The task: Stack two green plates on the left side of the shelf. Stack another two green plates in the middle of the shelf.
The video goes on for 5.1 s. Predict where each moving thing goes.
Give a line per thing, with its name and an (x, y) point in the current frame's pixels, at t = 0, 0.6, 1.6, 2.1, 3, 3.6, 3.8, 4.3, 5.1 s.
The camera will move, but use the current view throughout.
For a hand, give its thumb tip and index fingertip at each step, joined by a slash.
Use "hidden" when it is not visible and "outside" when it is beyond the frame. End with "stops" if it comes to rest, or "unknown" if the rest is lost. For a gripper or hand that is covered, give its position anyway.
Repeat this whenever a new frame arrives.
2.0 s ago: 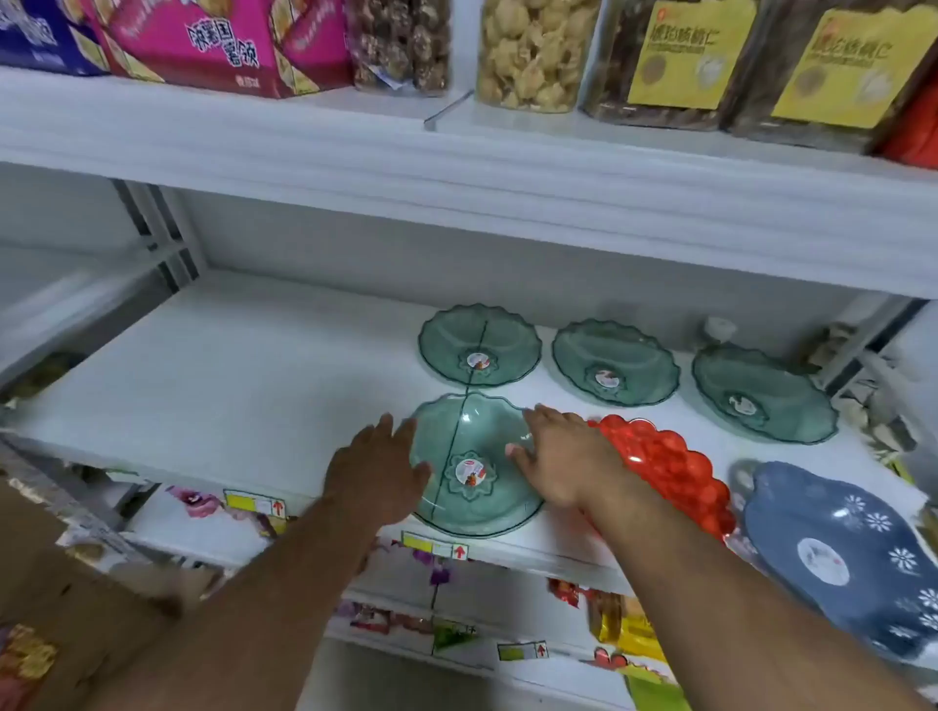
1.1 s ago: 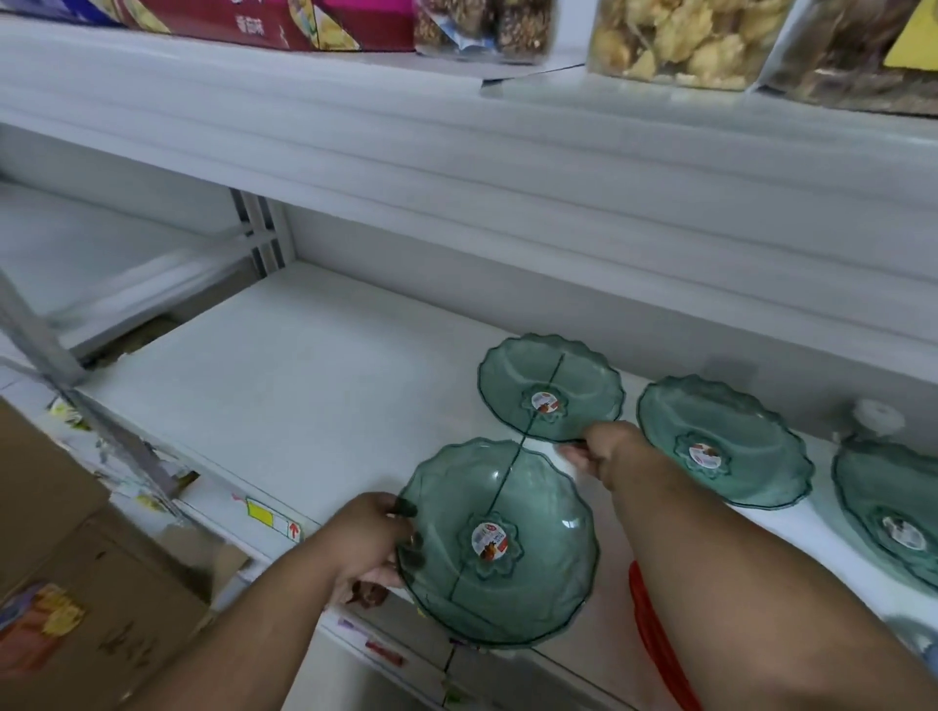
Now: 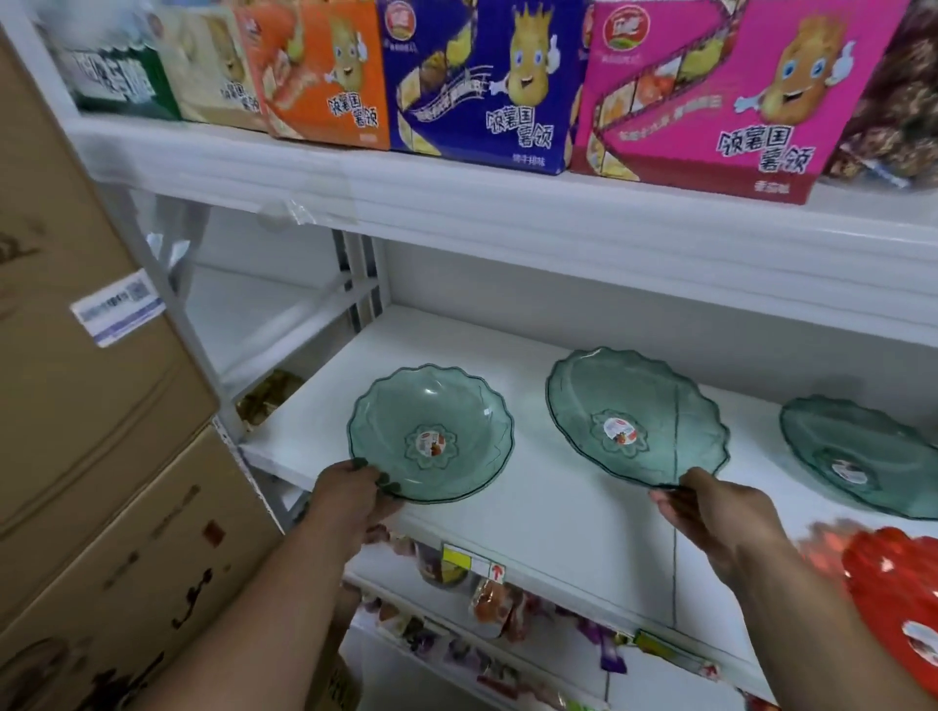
green scalloped plate: (431, 434) (398, 368) (398, 336) (407, 336) stops
green scalloped plate: (636, 418) (566, 376) (484, 325) (412, 324) stops
left hand: (377, 473)/(386, 467) (368, 396)/(373, 392) (374, 357)/(371, 357) (369, 378)/(358, 367) (452, 385)/(441, 357) (607, 452)/(601, 410) (665, 494)/(661, 446) outside/(926, 550) outside
right hand: (679, 481)/(667, 485) (600, 421)/(590, 426) (505, 358)/(499, 360) (435, 345)/(430, 347) (484, 383)/(500, 359) (638, 470)/(669, 445) (705, 517)/(742, 493) outside outside

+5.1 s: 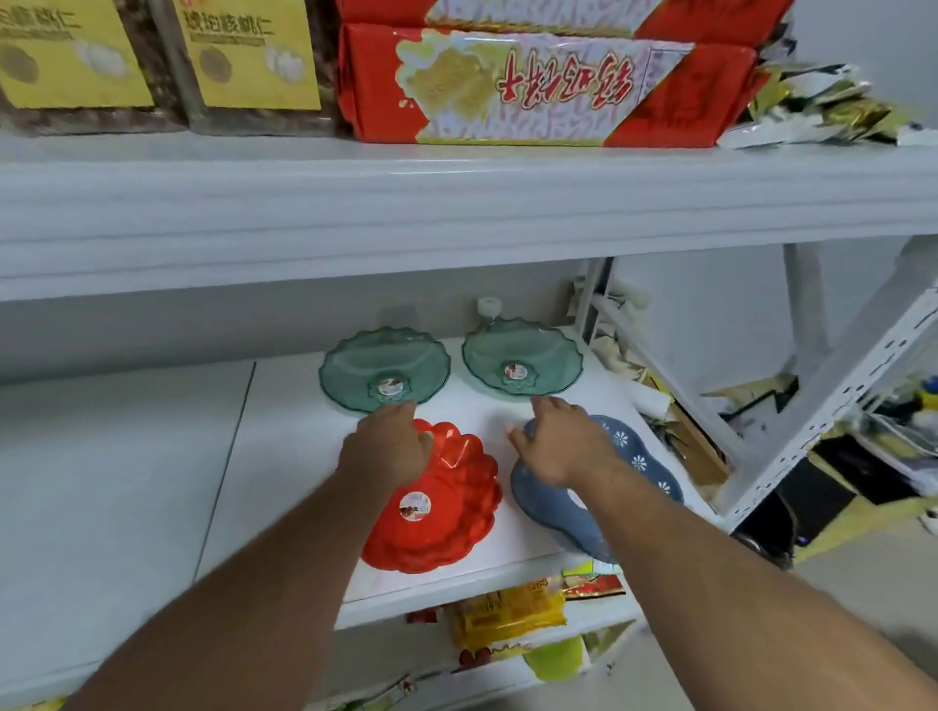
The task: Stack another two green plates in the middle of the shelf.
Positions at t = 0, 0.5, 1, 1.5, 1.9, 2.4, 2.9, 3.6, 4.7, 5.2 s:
green scalloped plate: (384, 369) (382, 373) (381, 376) (357, 370) (321, 394) (178, 547) outside outside (25, 431) (23, 417)
green scalloped plate: (522, 358) (522, 357) (519, 358) (514, 349) (505, 360) (419, 416) (268, 484) (154, 469) (213, 413) (180, 394)
left hand: (427, 428)/(408, 398) (363, 396)/(338, 401) (364, 409)/(368, 399) (343, 412)/(343, 396) (298, 458)/(295, 438) (139, 704)/(149, 672) outside outside outside outside
right hand: (516, 426)/(539, 414) (557, 378)/(562, 388) (555, 378)/(551, 378) (549, 379)/(547, 372) (552, 394)/(551, 394) (485, 453)/(485, 457) (319, 539)/(324, 541) (184, 516)/(173, 523) (214, 458)/(205, 463) (178, 443)/(173, 445)

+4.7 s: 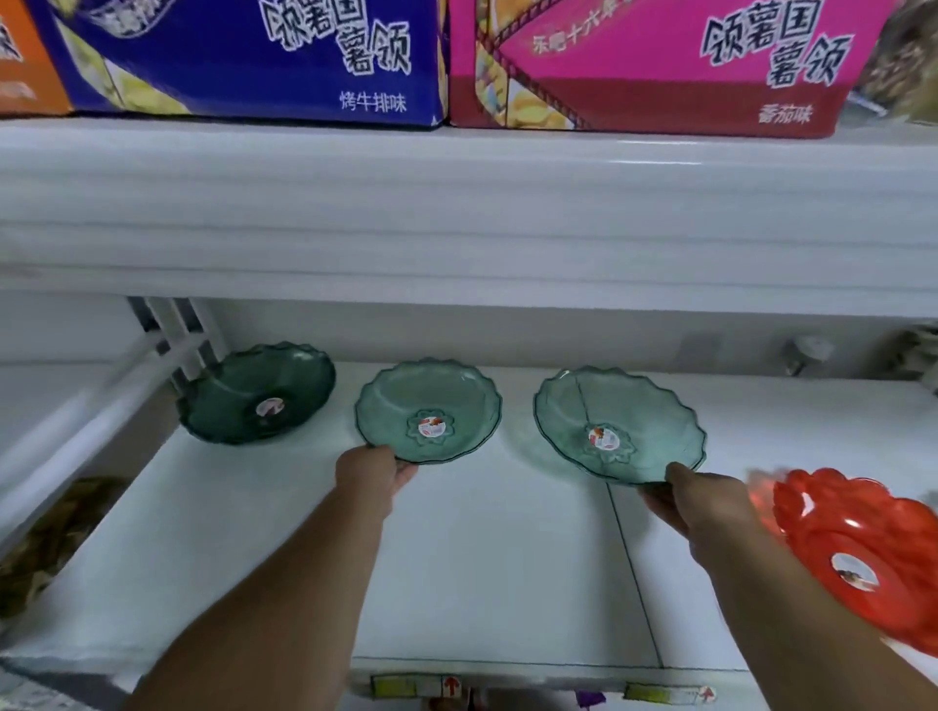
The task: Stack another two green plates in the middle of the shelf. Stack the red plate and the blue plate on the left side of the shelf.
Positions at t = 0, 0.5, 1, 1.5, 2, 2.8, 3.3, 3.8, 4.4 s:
green scalloped plate: (619, 425) (587, 401) (444, 374) (429, 386) stops
left hand: (403, 451)/(405, 447) (386, 436)/(390, 431) (352, 455)/(348, 440) (339, 466)/(337, 454) (407, 469)/(394, 447) (643, 557)/(602, 493) outside/(883, 544) outside outside/(873, 603)
right hand: (669, 477)/(662, 480) (634, 454)/(623, 455) (483, 409)/(479, 406) (473, 408)/(478, 419) (495, 427)/(495, 434) (691, 566)/(688, 497) outside outside outside

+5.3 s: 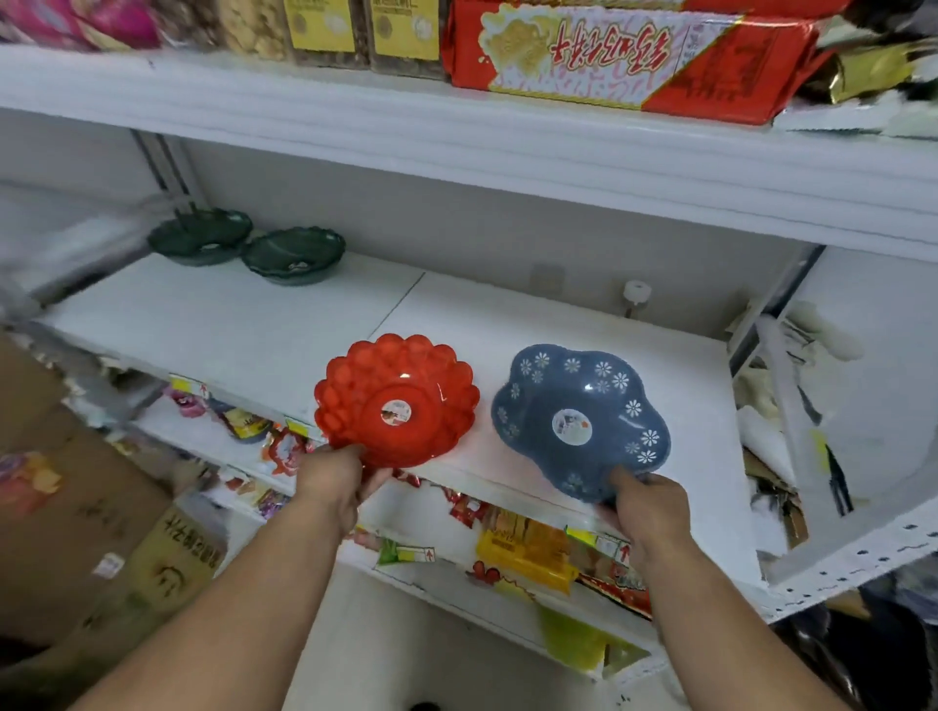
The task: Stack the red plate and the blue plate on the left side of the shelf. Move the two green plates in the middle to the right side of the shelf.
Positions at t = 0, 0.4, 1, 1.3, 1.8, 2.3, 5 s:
red scalloped plate: (397, 400) (239, 424) (73, 383) (81, 338) (99, 308) (112, 297) (120, 294)
blue flower-patterned plate: (579, 419) (443, 408) (291, 376) (275, 343) (261, 330) (234, 324) (236, 329)
left hand: (370, 450)/(373, 443) (190, 494)/(190, 479) outside/(5, 435) (27, 375)/(28, 369) (53, 335)/(63, 337) (66, 314)/(67, 308) (163, 240)/(171, 241)
right hand: (608, 474)/(607, 481) (469, 454)/(466, 468) (279, 410)/(283, 424) (266, 366)/(264, 381) (249, 347)/(240, 357) (209, 337)/(199, 349) (284, 273)/(281, 278)

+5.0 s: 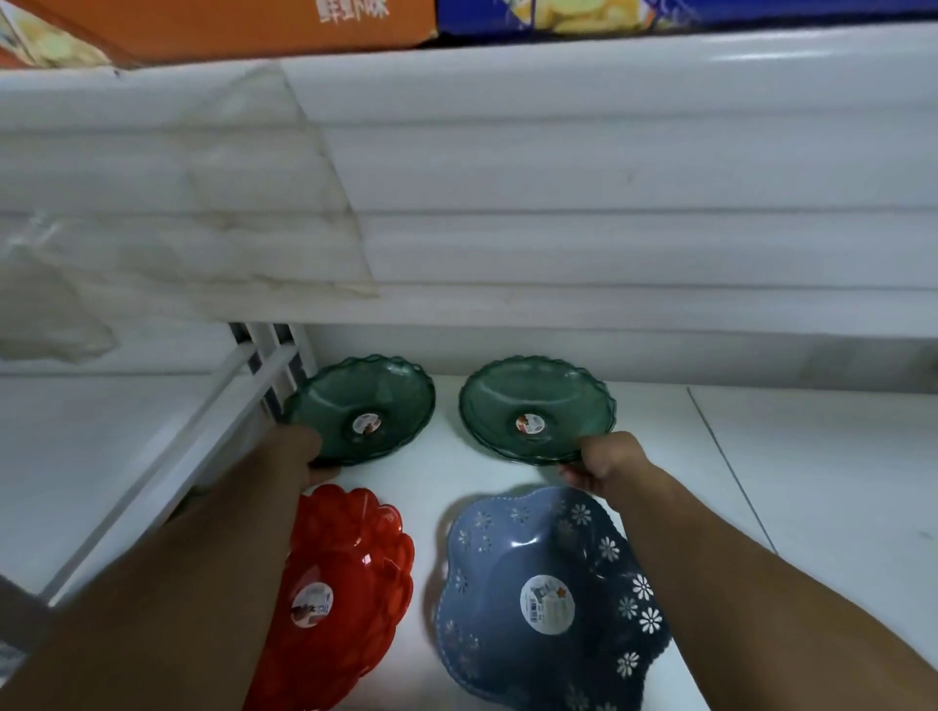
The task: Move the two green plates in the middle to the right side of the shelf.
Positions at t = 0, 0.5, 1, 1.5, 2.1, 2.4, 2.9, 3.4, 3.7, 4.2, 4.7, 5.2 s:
green scalloped plate: (361, 413) (370, 400) (433, 403) (564, 440) (768, 475) (927, 505) outside outside (912, 459) (886, 438) (890, 433) (895, 431)
green scalloped plate: (361, 408) (370, 396) (434, 396) (567, 433) (776, 468) (937, 500) outside outside (915, 453) (887, 433) (890, 429) (892, 425)
green scalloped plate: (536, 413) (546, 407) (648, 410) (841, 478) outside outside outside outside outside outside outside outside
green scalloped plate: (538, 408) (548, 401) (652, 403) (848, 471) outside outside outside outside outside outside outside outside
left hand: (323, 436)/(324, 432) (331, 431)/(335, 423) (410, 449)/(402, 440) (536, 494)/(525, 479) (763, 541)/(752, 516) outside outside outside outside outside/(910, 468) outside/(914, 474) outside
right hand: (575, 451)/(570, 460) (587, 441)/(584, 451) (719, 461)/(719, 468) outside outside outside outside outside outside outside outside outside

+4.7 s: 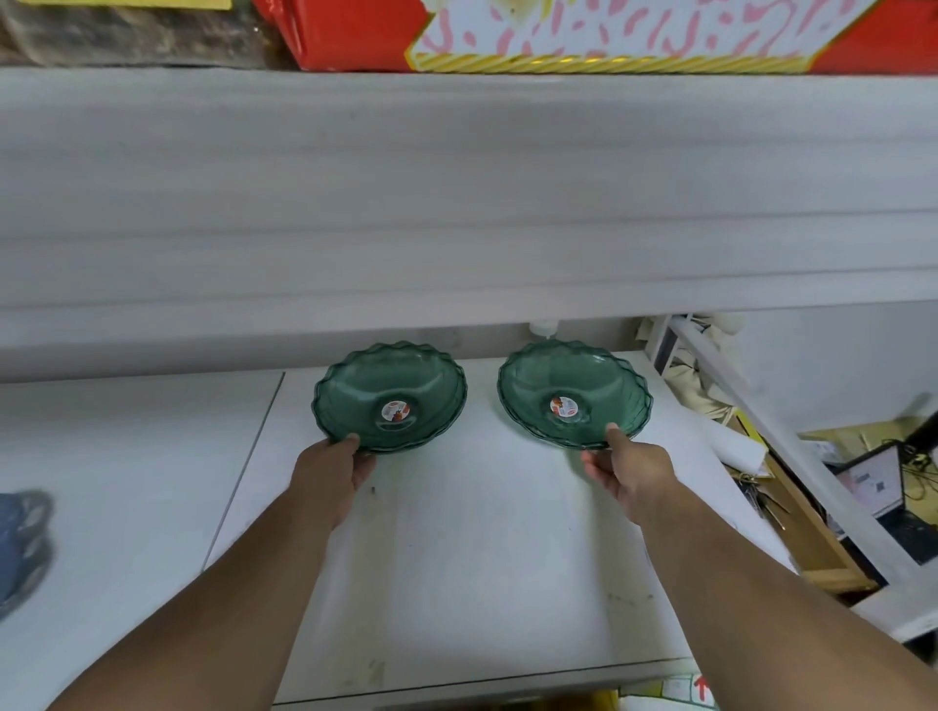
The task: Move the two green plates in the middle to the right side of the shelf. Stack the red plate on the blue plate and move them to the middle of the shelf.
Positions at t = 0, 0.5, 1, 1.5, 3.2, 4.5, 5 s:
blue flower-patterned plate: (18, 548) (18, 548) (18, 548) (18, 548) (10, 594) outside outside
left hand: (357, 438)/(360, 437) (344, 509)/(321, 466) outside outside outside outside outside
right hand: (608, 427)/(598, 447) (472, 489)/(491, 458) outside/(335, 601) outside outside outside outside

